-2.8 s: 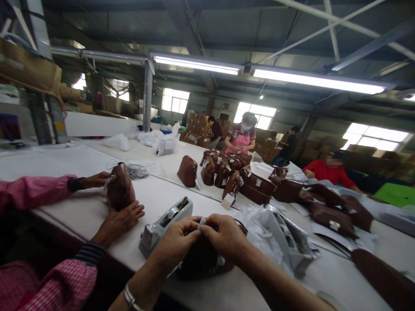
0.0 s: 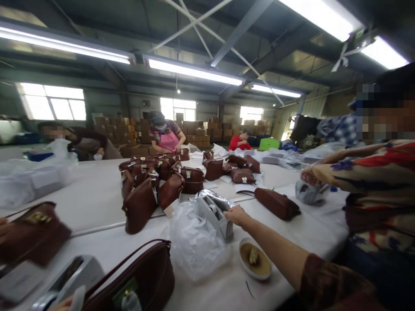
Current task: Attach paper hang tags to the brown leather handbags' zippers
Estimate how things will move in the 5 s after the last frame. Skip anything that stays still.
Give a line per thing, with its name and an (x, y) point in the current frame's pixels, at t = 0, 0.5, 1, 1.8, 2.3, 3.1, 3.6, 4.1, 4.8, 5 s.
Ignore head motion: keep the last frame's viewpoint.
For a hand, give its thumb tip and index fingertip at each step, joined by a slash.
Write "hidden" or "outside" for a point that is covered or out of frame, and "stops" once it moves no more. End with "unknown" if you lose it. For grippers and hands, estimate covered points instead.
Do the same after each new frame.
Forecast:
right hand: (226, 215)/(230, 221) (234, 221)/(232, 224) (231, 233)/(232, 240) outside outside outside outside (87, 307)/(81, 306) outside outside

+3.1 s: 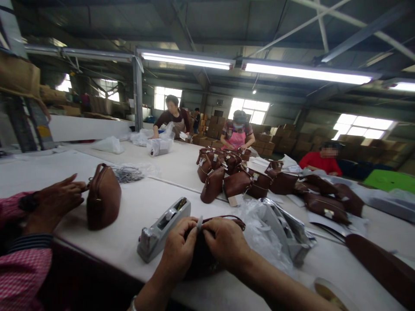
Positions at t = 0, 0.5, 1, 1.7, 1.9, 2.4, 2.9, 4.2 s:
left hand: (199, 227)/(202, 232) (198, 230)/(202, 232) (196, 232)/(200, 230) (195, 231)/(194, 226) (195, 231)/(195, 221) (194, 235)/(198, 237) (198, 238)/(202, 234) (200, 232)/(201, 227)
right hand: (207, 230)/(202, 234) (204, 227)/(202, 233) (211, 224)/(208, 221) (202, 233)/(199, 238) (201, 235)/(198, 237) (202, 224)/(210, 239) (201, 223)/(209, 237) (203, 220)/(210, 232)

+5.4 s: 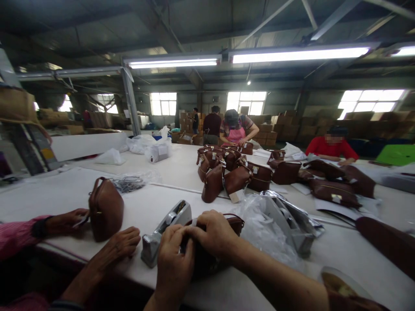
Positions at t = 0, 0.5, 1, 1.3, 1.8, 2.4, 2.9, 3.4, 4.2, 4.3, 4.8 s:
brown leather handbag: (207, 252) (202, 254) (202, 251) (203, 252) (206, 252) (210, 241) (213, 244) stops
small white paper piece: hidden (197, 226) (215, 222) (215, 225) (214, 227) (213, 231) (211, 232) (212, 231) (212, 228) stops
left hand: (190, 236)/(191, 231) (194, 237)/(189, 229) (193, 226)/(192, 226) (188, 231)/(193, 231) (193, 237)/(195, 233) (213, 223)/(210, 231) (197, 231)/(196, 238) unknown
right hand: (188, 229)/(199, 236) (196, 228)/(201, 234) (212, 225)/(219, 233) (213, 227)/(219, 235) (212, 230)/(216, 237) (211, 235)/(216, 235) (209, 236)/(214, 235) (210, 232)/(214, 234) (210, 228)/(212, 233) stops

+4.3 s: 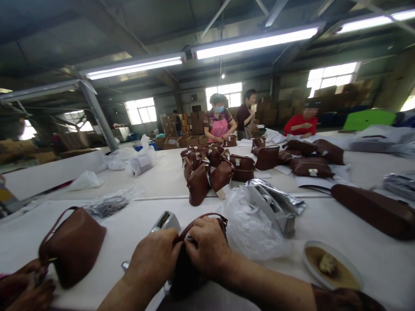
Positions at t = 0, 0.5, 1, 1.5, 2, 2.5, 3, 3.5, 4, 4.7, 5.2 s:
brown leather handbag: (191, 259) (192, 257) (187, 263) (188, 265) (182, 270) (179, 275) (175, 282) (174, 282) (177, 275) (179, 270) (179, 267)
small white paper piece: (190, 238) (188, 237) (187, 240) (189, 237) (181, 248) (176, 251) (171, 258) (173, 252) (170, 254) (175, 249) (174, 248)
left hand: (178, 239)/(177, 245) (176, 236)/(179, 240) (167, 245)/(171, 248) (169, 248)/(176, 250) (166, 259)/(172, 261) (176, 274)/(168, 246) (168, 275)/(174, 252) (166, 259)/(169, 259) (153, 266)/(160, 265) (160, 261)/(165, 257) (153, 256)/(159, 261)
right hand: (187, 239)/(190, 243) (187, 241)/(191, 243) (185, 241)/(190, 245) (187, 240)/(192, 246) (180, 252)/(184, 266) (176, 255)/(178, 270) (172, 265)/(170, 278) (165, 262)/(173, 276) (169, 263)/(171, 277) (174, 257)/(176, 268) (173, 253)/(177, 265)

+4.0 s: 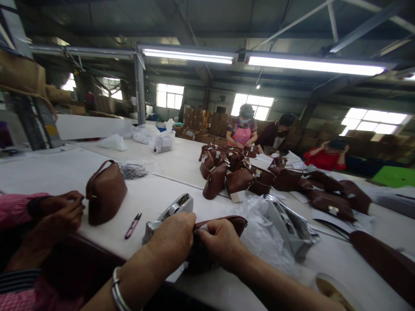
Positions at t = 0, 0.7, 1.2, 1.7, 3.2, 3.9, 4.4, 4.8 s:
left hand: (188, 231)/(192, 233) (197, 229)/(197, 228) (188, 224)/(191, 230) (190, 229)/(194, 229) (196, 241)/(197, 230) (202, 240)/(201, 230) (204, 236)/(204, 227) (204, 231)/(204, 227)
right hand: (201, 235)/(203, 246) (205, 232)/(206, 242) (204, 228)/(207, 239) (202, 229)/(202, 240) (198, 235)/(200, 243) (201, 235)/(204, 247) (216, 232)/(206, 225) (214, 233)/(213, 237)

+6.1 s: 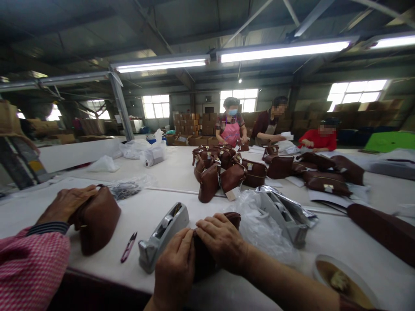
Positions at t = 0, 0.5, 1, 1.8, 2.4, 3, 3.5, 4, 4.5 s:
brown leather handbag: (209, 249) (213, 245) (211, 241) (211, 232) (208, 233) (209, 230) stops
left hand: (192, 244)/(196, 230) (179, 270)/(177, 263) (218, 266)/(216, 267) (197, 215)/(189, 211) (209, 224)/(199, 221) (213, 224)/(203, 216) stops
right hand: (201, 243)/(193, 232) (248, 252)/(241, 243) (225, 261)/(218, 264) (226, 263)/(225, 248) (225, 241)/(220, 234) (223, 236)/(220, 235) (225, 246)/(220, 250) (217, 259)/(214, 256) (224, 233)/(222, 231)

